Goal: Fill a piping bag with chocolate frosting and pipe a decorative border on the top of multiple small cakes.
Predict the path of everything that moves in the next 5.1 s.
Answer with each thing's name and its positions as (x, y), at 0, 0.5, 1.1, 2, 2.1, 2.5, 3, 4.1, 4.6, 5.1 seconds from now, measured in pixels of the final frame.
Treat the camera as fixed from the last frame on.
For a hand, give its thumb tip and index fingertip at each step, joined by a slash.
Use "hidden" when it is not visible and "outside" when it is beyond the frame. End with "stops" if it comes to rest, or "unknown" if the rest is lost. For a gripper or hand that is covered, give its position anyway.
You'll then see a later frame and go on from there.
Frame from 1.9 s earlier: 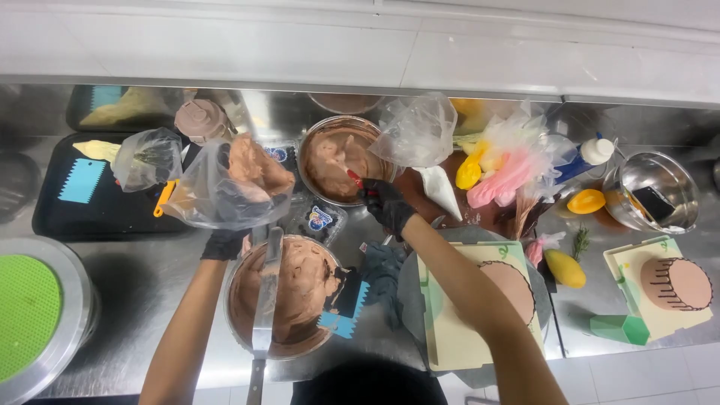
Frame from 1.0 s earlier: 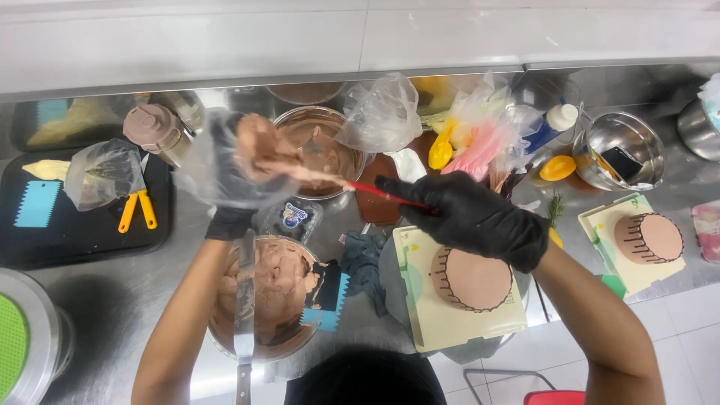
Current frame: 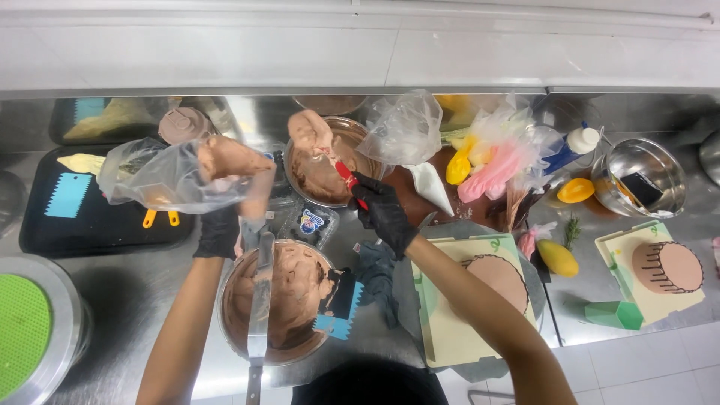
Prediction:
piping bag of chocolate frosting: (219, 174) (277, 179) (233, 164) outside outside outside outside outside outside outside
red spatula: (341, 169) (343, 216) (351, 184) (333, 219) stops
left hand: (244, 179)/(222, 153) (295, 178)/(261, 140) (296, 212)/(263, 160) outside outside outside outside outside outside (513, 246)/(497, 208)
right hand: (357, 190)/(351, 180) (384, 261)/(366, 220) (347, 190)/(347, 187) outside outside outside outside outside outside outside

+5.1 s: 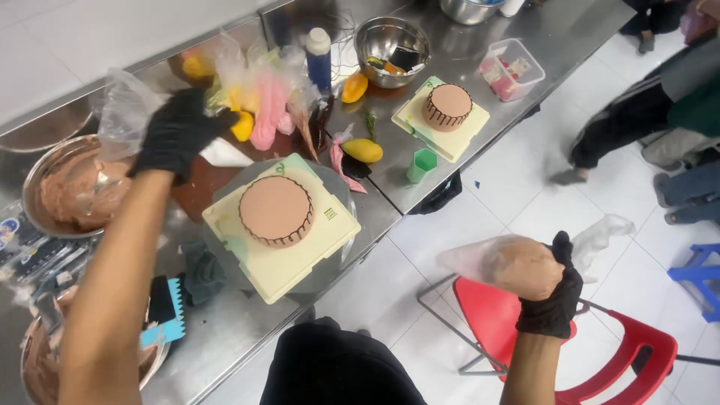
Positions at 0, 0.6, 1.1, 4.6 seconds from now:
piping bag of chocolate frosting: (520, 266) (539, 289) (581, 329) (453, 309)
clear piping bag with metal nozzle: (133, 110) (197, 69) (428, 105) (485, 323)
left hand: (243, 136)/(217, 114) (146, 60)/(152, 61) (384, 160)/(405, 143) (437, 294)/(452, 279)
right hand: (547, 253)/(540, 242) (573, 275)/(565, 268) (687, 342)/(669, 343) (559, 349)/(559, 319)

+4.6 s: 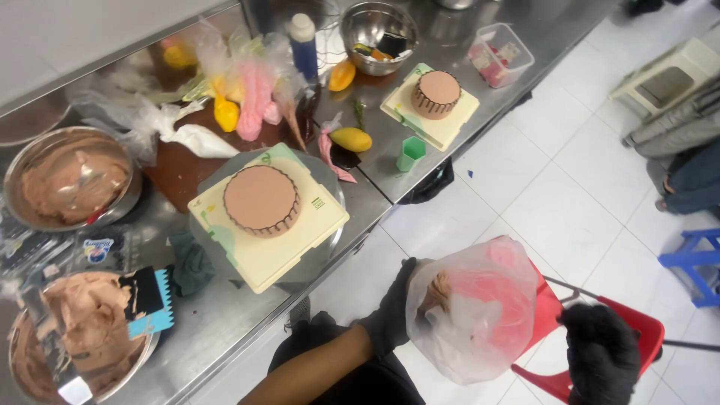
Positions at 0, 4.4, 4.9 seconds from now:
piping bag of chocolate frosting: (439, 298) (265, 173) (438, 312)
clear piping bag with metal nozzle: (470, 312) (268, 163) (445, 310)
left hand: (423, 283)/(440, 268) (259, 286)/(236, 261) (237, 269)/(228, 263)
right hand: (542, 337)/(543, 309) (274, 72)/(259, 88) (495, 281)/(482, 280)

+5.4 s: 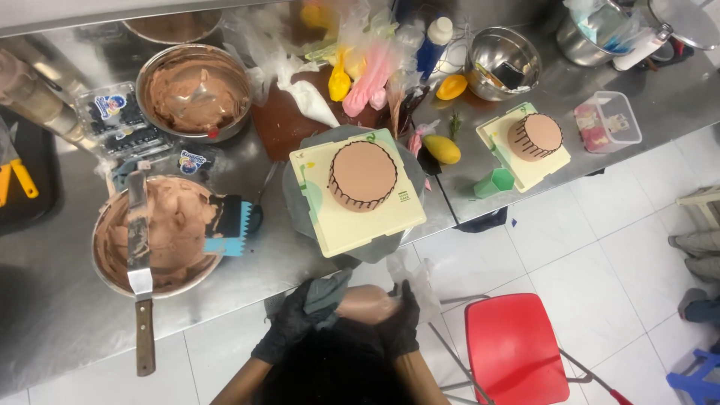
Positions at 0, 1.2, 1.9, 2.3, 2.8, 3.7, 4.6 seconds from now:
piping bag of chocolate frosting: (367, 304) (479, 301) (498, 222) (478, 207) (450, 209) (449, 211) (456, 215)
clear piping bag with metal nozzle: (376, 304) (491, 302) (508, 224) (488, 206) (458, 209) (457, 211) (463, 215)
grey-blue cloth: (323, 296) (280, 221) stops
larger chocolate drip cake on square board: (362, 177) (362, 177) (366, 182) (370, 186) (379, 188) stops
left hand: (328, 304)/(332, 282) (464, 326)/(465, 297) (301, 237)/(294, 223) (311, 231)/(333, 230) (302, 238)/(318, 239) (321, 251)/(332, 255) (309, 242)/(325, 253)
right hand: (410, 284)/(397, 283) (560, 294)/(524, 270) (564, 225)/(540, 207) (534, 187)/(516, 171) (513, 190)/(491, 199) (517, 193)/(489, 211) (522, 197)/(492, 217)

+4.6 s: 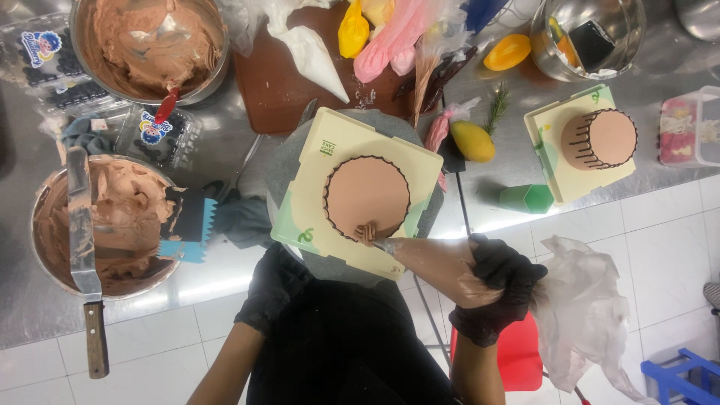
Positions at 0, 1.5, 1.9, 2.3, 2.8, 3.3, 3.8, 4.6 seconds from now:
piping bag of chocolate frosting: (450, 269) (452, 268) (453, 262) (453, 261) (452, 264) (449, 261) (447, 253) (445, 256)
clear piping bag with metal nozzle: (459, 271) (461, 270) (462, 264) (462, 263) (460, 266) (458, 263) (455, 255) (454, 258)
left hand: (279, 245)/(296, 261) (277, 242)/(303, 256) (278, 245)/(308, 246) (268, 242)/(301, 257) (264, 246)/(301, 248) (268, 242)/(301, 261) (275, 245)/(304, 250) (276, 242)/(310, 239)
right hand: (542, 271)/(495, 284) (546, 269)/(503, 290) (546, 264)/(505, 285) (545, 261)/(507, 280) (542, 264)/(502, 283) (541, 261)/(501, 281) stops

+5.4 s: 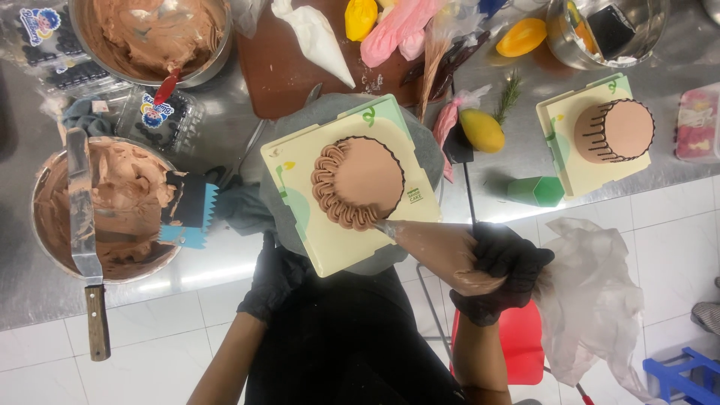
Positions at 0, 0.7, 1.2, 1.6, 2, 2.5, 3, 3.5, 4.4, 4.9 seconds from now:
piping bag of chocolate frosting: (450, 254) (447, 254) (447, 246) (448, 241) (449, 249) (449, 246) (449, 240) stops
clear piping bag with metal nozzle: (459, 256) (456, 256) (456, 248) (457, 243) (458, 251) (458, 248) (458, 242) stops
larger chocolate drip cake on square board: (359, 181) (358, 181) (359, 178) (360, 176) (361, 174) (362, 172) (363, 172) (365, 171) stops
left hand: (268, 232)/(302, 244) (262, 233)/(299, 238) (267, 235)/(300, 242) (269, 231)/(311, 238) (262, 233)/(296, 250) (264, 228)/(301, 242) (266, 230)/(297, 257) (277, 232)/(306, 241) (267, 228)/(308, 249) (269, 230)/(314, 239)
right hand: (547, 256)/(504, 272) (542, 253)/(504, 271) (545, 248)/(507, 265) (544, 243)/(504, 261) (545, 250)/(508, 268) (550, 250)/(510, 265) (550, 251)/(510, 264) (550, 248)/(509, 260) (529, 248)/(497, 258) (542, 249)/(505, 259)

